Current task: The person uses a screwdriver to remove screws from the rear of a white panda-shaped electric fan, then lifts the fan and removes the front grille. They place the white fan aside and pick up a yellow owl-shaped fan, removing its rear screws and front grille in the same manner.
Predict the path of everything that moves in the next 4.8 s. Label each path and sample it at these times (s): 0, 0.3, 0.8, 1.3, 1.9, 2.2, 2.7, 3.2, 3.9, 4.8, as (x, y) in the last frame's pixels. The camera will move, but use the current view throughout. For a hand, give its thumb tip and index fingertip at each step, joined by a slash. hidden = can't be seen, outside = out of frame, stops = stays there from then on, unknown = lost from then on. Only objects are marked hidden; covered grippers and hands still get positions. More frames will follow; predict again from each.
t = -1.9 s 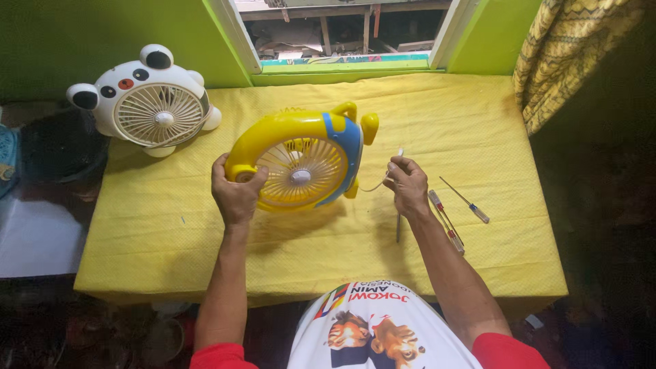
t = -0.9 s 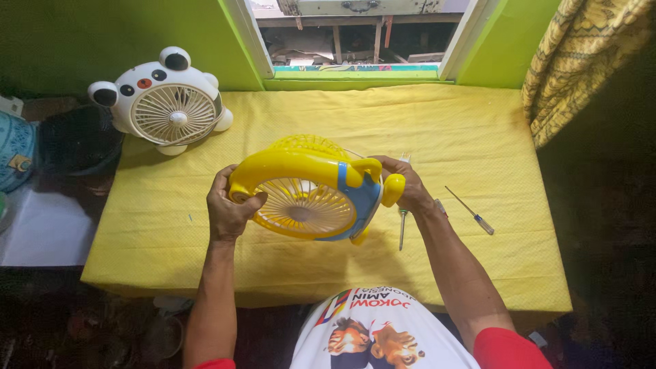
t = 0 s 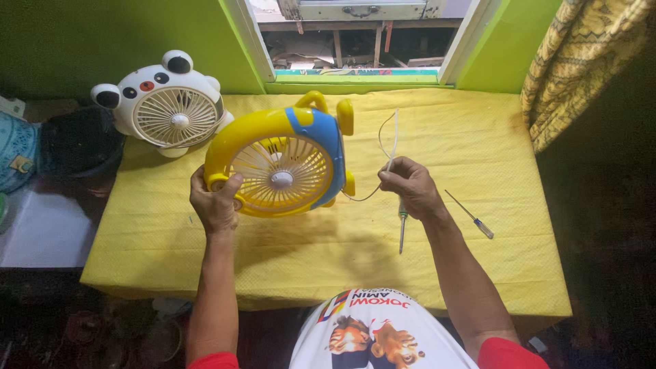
yellow and blue electric fan: (279, 162) (273, 169) (272, 172) (285, 181) (296, 188) (297, 192) (266, 165) (275, 180) (302, 169) (328, 185)
white power cord with plug: (392, 159) (407, 146) (447, 138) (424, 154) (394, 139) (364, 162) (385, 149) (415, 124) (369, 119) (369, 119)
left hand: (238, 177)/(213, 162) (229, 184)/(208, 166) (243, 183)/(207, 167) (250, 191)/(217, 169) (266, 199)/(236, 173) (267, 199)/(238, 173) (229, 181)/(203, 171) (237, 193)/(209, 171) (298, 189)/(271, 159) (339, 218)/(337, 194)
right hand: (386, 173)/(387, 171) (396, 157)/(398, 156) (465, 135)/(467, 134) (383, 156)/(366, 178) (370, 164)/(362, 175) (368, 163)/(365, 161) (387, 164)/(385, 152) (412, 143)/(416, 138) (411, 148)/(412, 142) (391, 187)/(385, 189)

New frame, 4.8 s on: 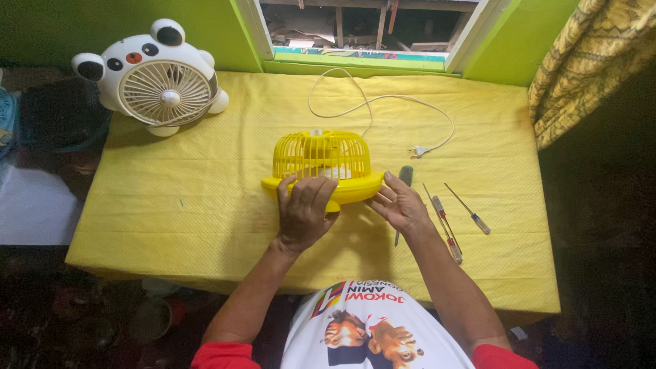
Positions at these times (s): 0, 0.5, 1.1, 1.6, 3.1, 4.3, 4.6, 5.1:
yellow and blue electric fan: (323, 171) (326, 179) (328, 196) (330, 196) (358, 194) (351, 186) stops
small white fan knob: (316, 133) (324, 142) (326, 164) (328, 199) (361, 211) (355, 197) stops
left hand: (334, 206)/(333, 181) (341, 223)/(327, 190) (274, 190)/(280, 185) (281, 204)/(282, 185) (316, 201)/(315, 182) (349, 203)/(348, 191) (349, 204)/(347, 195) (348, 204)/(348, 196)
right hand: (388, 175)/(381, 176) (386, 181)/(378, 186) (383, 197)/(375, 197) (377, 203)/(371, 183) (399, 198)/(399, 175) (363, 203)/(364, 195) (355, 205)/(361, 198) (351, 206)/(358, 200)

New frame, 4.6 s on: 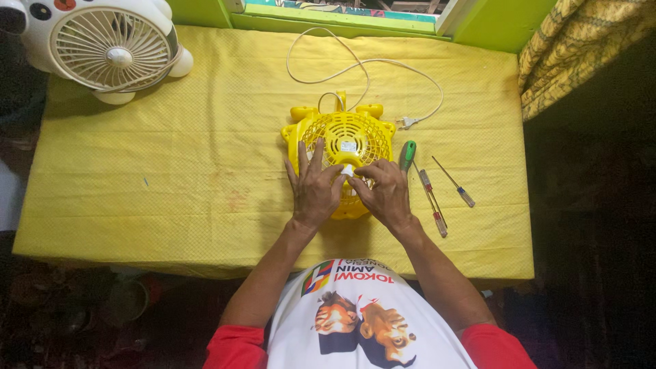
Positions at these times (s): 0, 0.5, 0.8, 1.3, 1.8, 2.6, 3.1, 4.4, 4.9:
small white fan knob: (347, 170) (346, 173) (346, 172) (347, 170) (367, 170) (415, 179) (440, 153) (431, 134) (423, 144)
left hand: (344, 180)/(341, 171) (343, 180)/(342, 171) (343, 180)/(341, 171) (345, 176)/(343, 167) (363, 178)/(362, 166) (410, 186)/(411, 172) (434, 159)/(425, 145) (430, 146)/(419, 135) (422, 188)/(417, 175)
right hand: (351, 181)/(357, 174) (347, 182)/(353, 175) (348, 181)/(353, 175) (352, 179)/(355, 172) (373, 178)/(369, 168) (422, 187)/(432, 178) (447, 153)/(446, 150) (444, 137)/(440, 132) (433, 160)/(432, 156)

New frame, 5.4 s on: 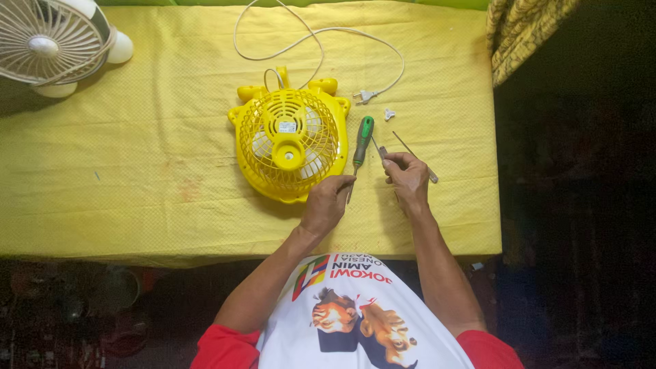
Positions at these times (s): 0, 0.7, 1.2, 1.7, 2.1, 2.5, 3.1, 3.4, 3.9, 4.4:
green-handled screwdriver: (362, 149) (362, 149) (367, 149) (382, 136) (381, 131) (374, 138) (370, 141) (367, 142) stops
left hand: (350, 186)/(352, 178) (334, 175)/(335, 168) (325, 171)/(322, 152) (318, 172)/(319, 152) (326, 168)/(329, 149) (342, 158)/(350, 140) (349, 163)/(354, 144) (350, 168)/(354, 142) stops
right hand: (385, 161)/(385, 158) (365, 154)/(372, 150) (358, 145)/(377, 135) (378, 136)/(397, 118) (370, 138)/(385, 120) (361, 150)/(375, 132) (358, 154)/(369, 135) (357, 156)/(367, 136) (349, 154)/(372, 123) (350, 147)/(364, 125)

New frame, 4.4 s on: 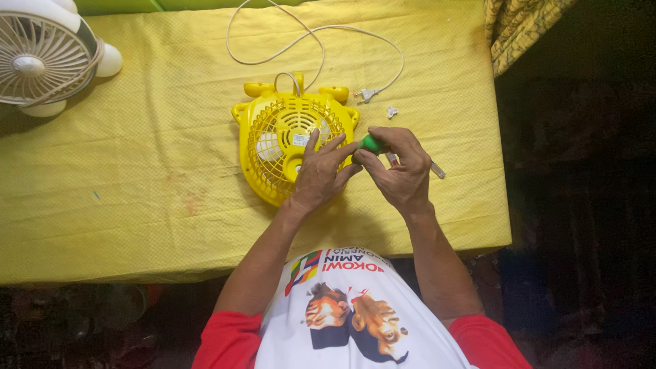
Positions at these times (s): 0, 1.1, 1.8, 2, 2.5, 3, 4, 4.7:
green-handled screwdriver: (370, 146) (367, 147) (368, 147) (366, 150) (366, 149) (368, 151) (369, 144) (389, 123)
left hand: (360, 169)/(356, 144) (358, 165)/(357, 145) (359, 167)/(357, 145) (359, 167)/(357, 145) (361, 169)/(359, 144) (361, 167)/(359, 146) (361, 165)/(360, 144) (377, 147)/(376, 128)
right hand: (358, 153)/(372, 131) (356, 159)/(364, 131) (359, 156)/(365, 133) (364, 156)/(364, 132) (365, 160)/(366, 132) (366, 159)/(368, 133) (366, 154)/(369, 128) (380, 127)/(391, 106)

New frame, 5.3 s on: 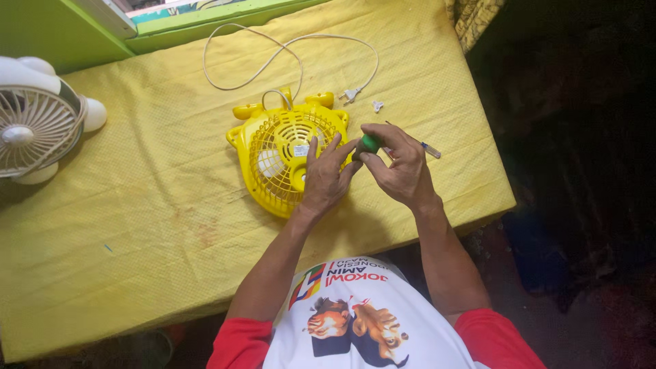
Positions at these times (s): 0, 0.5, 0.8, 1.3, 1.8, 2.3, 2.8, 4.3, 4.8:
green-handled screwdriver: (368, 145) (367, 161) (372, 162) (373, 162) (374, 160) (371, 162) (372, 164) (376, 167) (369, 166)
left hand: (360, 163)/(357, 143) (355, 177)/(353, 156) stops
right hand: (364, 155)/(366, 129) (367, 168)/(364, 145) (365, 172)/(366, 148) (367, 174)/(368, 148) (367, 172)/(365, 144) (366, 172)/(363, 148) (366, 174)/(361, 147) stops

